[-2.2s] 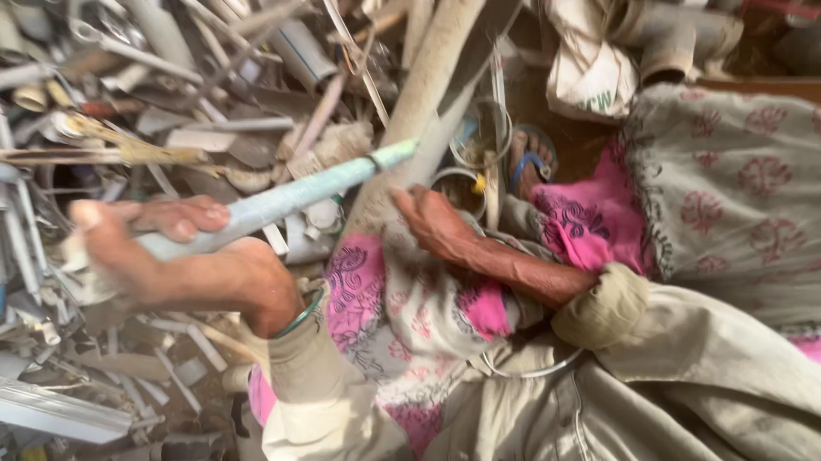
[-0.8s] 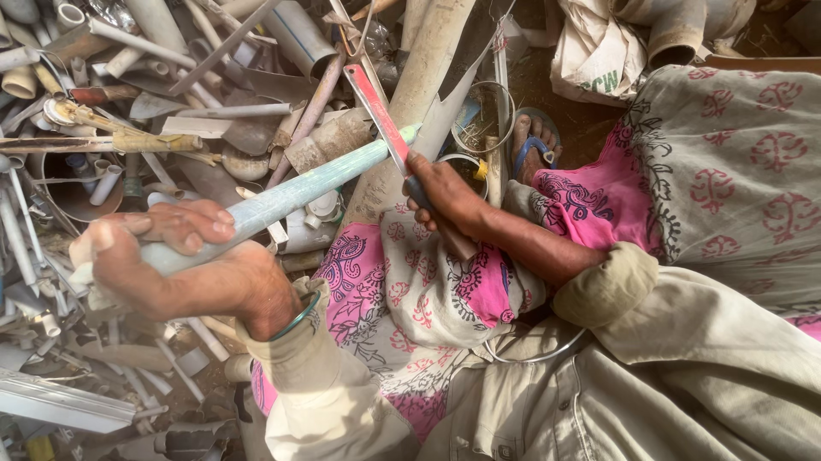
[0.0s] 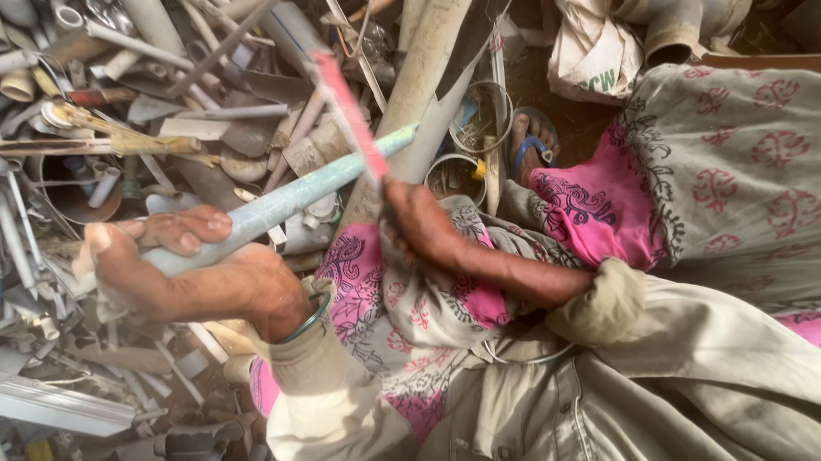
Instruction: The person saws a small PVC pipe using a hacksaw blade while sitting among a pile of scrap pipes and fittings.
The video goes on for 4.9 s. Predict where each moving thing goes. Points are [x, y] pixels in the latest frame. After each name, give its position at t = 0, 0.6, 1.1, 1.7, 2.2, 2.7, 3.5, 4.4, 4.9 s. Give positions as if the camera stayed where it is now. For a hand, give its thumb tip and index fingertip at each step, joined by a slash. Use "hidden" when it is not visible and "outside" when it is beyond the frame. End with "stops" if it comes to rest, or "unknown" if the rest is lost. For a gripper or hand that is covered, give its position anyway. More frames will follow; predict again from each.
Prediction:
light blue PVC pipe: [251, 215] [262, 214] [249, 210] [246, 194] [249, 220] [240, 207] [240, 206] [242, 235] [242, 223]
red hacksaw blade: [373, 159] [368, 154] [411, 137] [378, 149] [393, 140] [402, 134] [410, 140] [395, 153] [414, 130]
left hand: [86, 229]/[155, 245] [104, 245]/[159, 238] [100, 242]/[139, 240] [83, 229]/[118, 219] [70, 284]/[103, 271] [40, 251]/[110, 236] [62, 257]/[118, 238] [62, 314]/[108, 278] [73, 275]/[114, 258]
right hand: [388, 177]/[390, 218] [388, 191]/[391, 213] [409, 150]/[417, 177] [406, 165]/[416, 206] [404, 151]/[405, 187] [408, 144]/[415, 186] [409, 144]/[421, 183] [400, 166]/[421, 203] [419, 131]/[427, 174]

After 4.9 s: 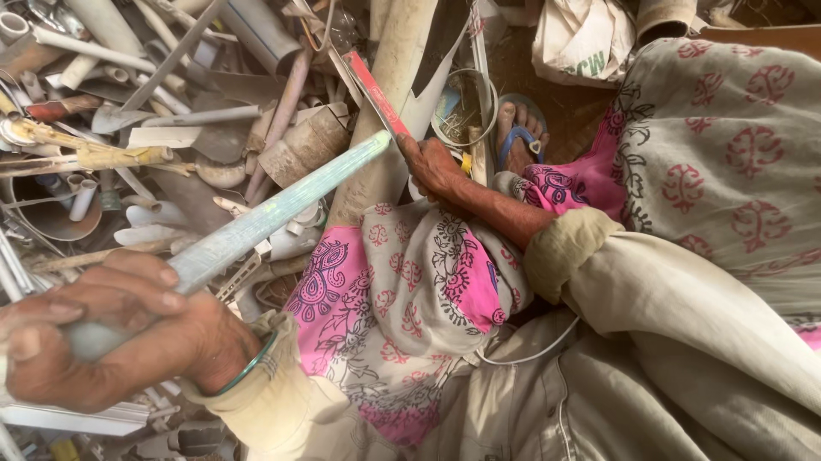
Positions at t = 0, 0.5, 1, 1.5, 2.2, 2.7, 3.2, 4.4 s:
light blue PVC pipe: [212, 254] [205, 250] [212, 251] [203, 256] [201, 237] [198, 251] [206, 257] [207, 251]
red hacksaw blade: [398, 131] [377, 134] [397, 129] [389, 139] [335, 141] [346, 161] [388, 151] [397, 127]
left hand: [27, 331]/[74, 306] [16, 339]/[67, 288] [40, 333]/[85, 296] [21, 344]/[60, 301] outside/[74, 309] outside/[64, 300] [12, 345]/[70, 298] [28, 348]/[74, 302]
right hand: [403, 131]/[415, 174] [391, 147]/[409, 192] [401, 132]/[421, 179] [389, 138]/[409, 179] [353, 174]/[347, 172] [368, 187]/[379, 207] [379, 168]/[400, 197] [397, 140]/[417, 163]

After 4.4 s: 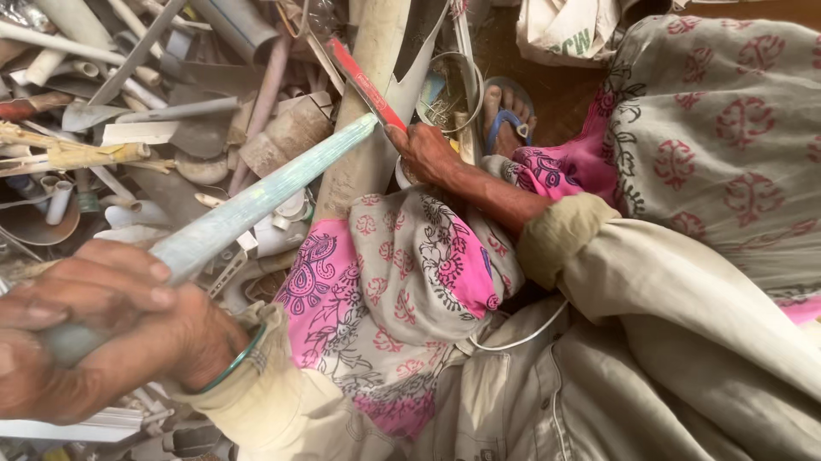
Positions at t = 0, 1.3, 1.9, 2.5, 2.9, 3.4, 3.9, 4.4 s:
light blue PVC pipe: [195, 243] [229, 254] [243, 254] [235, 259] [203, 253] [197, 249] [204, 244] [191, 251]
red hacksaw blade: [389, 118] [359, 100] [369, 101] [384, 109] [357, 111] [387, 111] [321, 154] [379, 125]
left hand: [7, 345]/[55, 297] [133, 376]/[162, 339] [160, 370]/[162, 333] [112, 352]/[143, 323] [83, 381]/[90, 310] [69, 374]/[69, 296] [13, 351]/[65, 289] outside/[45, 297]
right hand: [389, 131]/[409, 154] [375, 117]/[392, 135] [373, 111]/[416, 119] [383, 116]/[408, 133] [384, 137]/[397, 144] [382, 137]/[394, 159] [367, 182]/[376, 182] [391, 166]/[391, 146]

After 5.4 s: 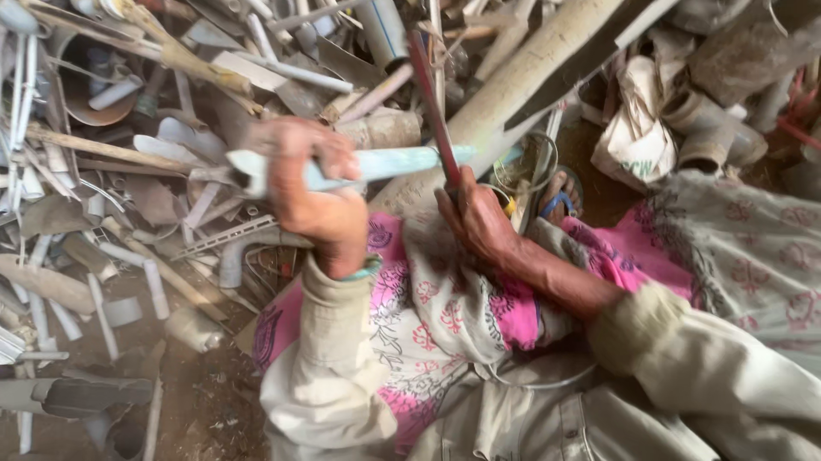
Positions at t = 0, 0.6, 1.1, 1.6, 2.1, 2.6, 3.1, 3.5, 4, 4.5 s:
light blue PVC pipe: [357, 166] [340, 165] [345, 159] [325, 169] [306, 164] [298, 156] [302, 159] [315, 164] [315, 163] [331, 159]
red hacksaw blade: [445, 151] [456, 162] [444, 159] [420, 158] [430, 158] [428, 156] [434, 156] [438, 157] [444, 157] hidden
left hand: [302, 141]/[320, 147] [241, 150]/[282, 157] [244, 149]/[284, 150] [284, 148]/[313, 151] [211, 148]/[264, 150] [186, 134]/[245, 154] [208, 138]/[259, 152] [235, 134]/[268, 156] [256, 137]/[283, 152] [198, 146]/[244, 158]
right hand: [445, 203]/[461, 194] [459, 202]/[464, 186] [452, 201]/[461, 198] [428, 211]/[443, 205] [437, 201]/[451, 197] [437, 194]/[452, 189] [452, 201]/[460, 186] [436, 213]/[444, 196] [452, 194]/[459, 190] [430, 242]/[437, 232]

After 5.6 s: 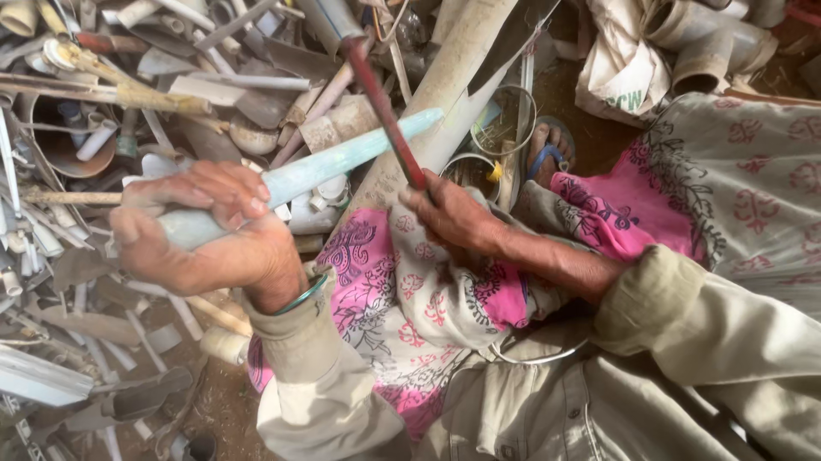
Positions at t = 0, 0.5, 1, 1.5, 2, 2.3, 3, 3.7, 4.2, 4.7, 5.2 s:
light blue PVC pipe: [282, 182] [285, 180] [285, 182] [283, 177] [289, 181] [293, 176] [298, 178] [255, 186] [241, 181] [252, 176] [251, 182]
red hacksaw blade: [404, 156] [379, 149] [355, 149] [403, 147] [368, 153] [366, 160] [388, 146] [431, 127] [427, 127] [386, 147] [438, 132]
left hand: [115, 226]/[190, 203] [121, 222]/[199, 198] [136, 215]/[207, 197] [108, 212]/[193, 200] [141, 217]/[209, 200] [159, 221]/[228, 205] [153, 238]/[226, 209] [72, 244]/[153, 208] [46, 235]/[119, 207] [36, 235]/[125, 198] [47, 211]/[128, 204]
right hand: [404, 195]/[409, 194] [387, 169]/[391, 215] [371, 178]/[378, 217] [405, 161]/[403, 194] [390, 182]/[401, 223] [386, 190]/[397, 226] [391, 179]/[404, 207] [427, 132]/[433, 169] [427, 140]/[433, 175] [408, 158]/[416, 192] [426, 141]/[429, 176]

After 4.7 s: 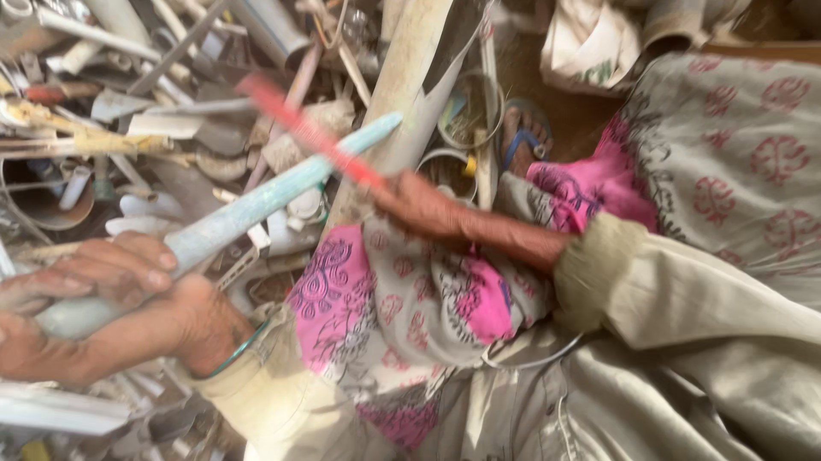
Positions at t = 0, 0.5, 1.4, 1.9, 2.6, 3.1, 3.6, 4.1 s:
light blue PVC pipe: [209, 233] [207, 242] [206, 242] [199, 242] [186, 239] [184, 232] [191, 222] [199, 224]
red hacksaw blade: [355, 169] [405, 146] [412, 149] [411, 154] [388, 146] [392, 141] [379, 144] [383, 141]
left hand: outside/[79, 283] outside/[81, 289] [7, 305]/[89, 285] outside/[48, 293] outside/[56, 315] outside/[56, 300] outside/[53, 291] [10, 283]/[60, 277]
right hand: [379, 177]/[394, 207] [394, 157]/[404, 191] [401, 151]/[411, 185] [400, 162]/[413, 189] [382, 168]/[389, 183] [388, 162]/[396, 179] [383, 179]/[399, 171] [388, 181]/[405, 177]

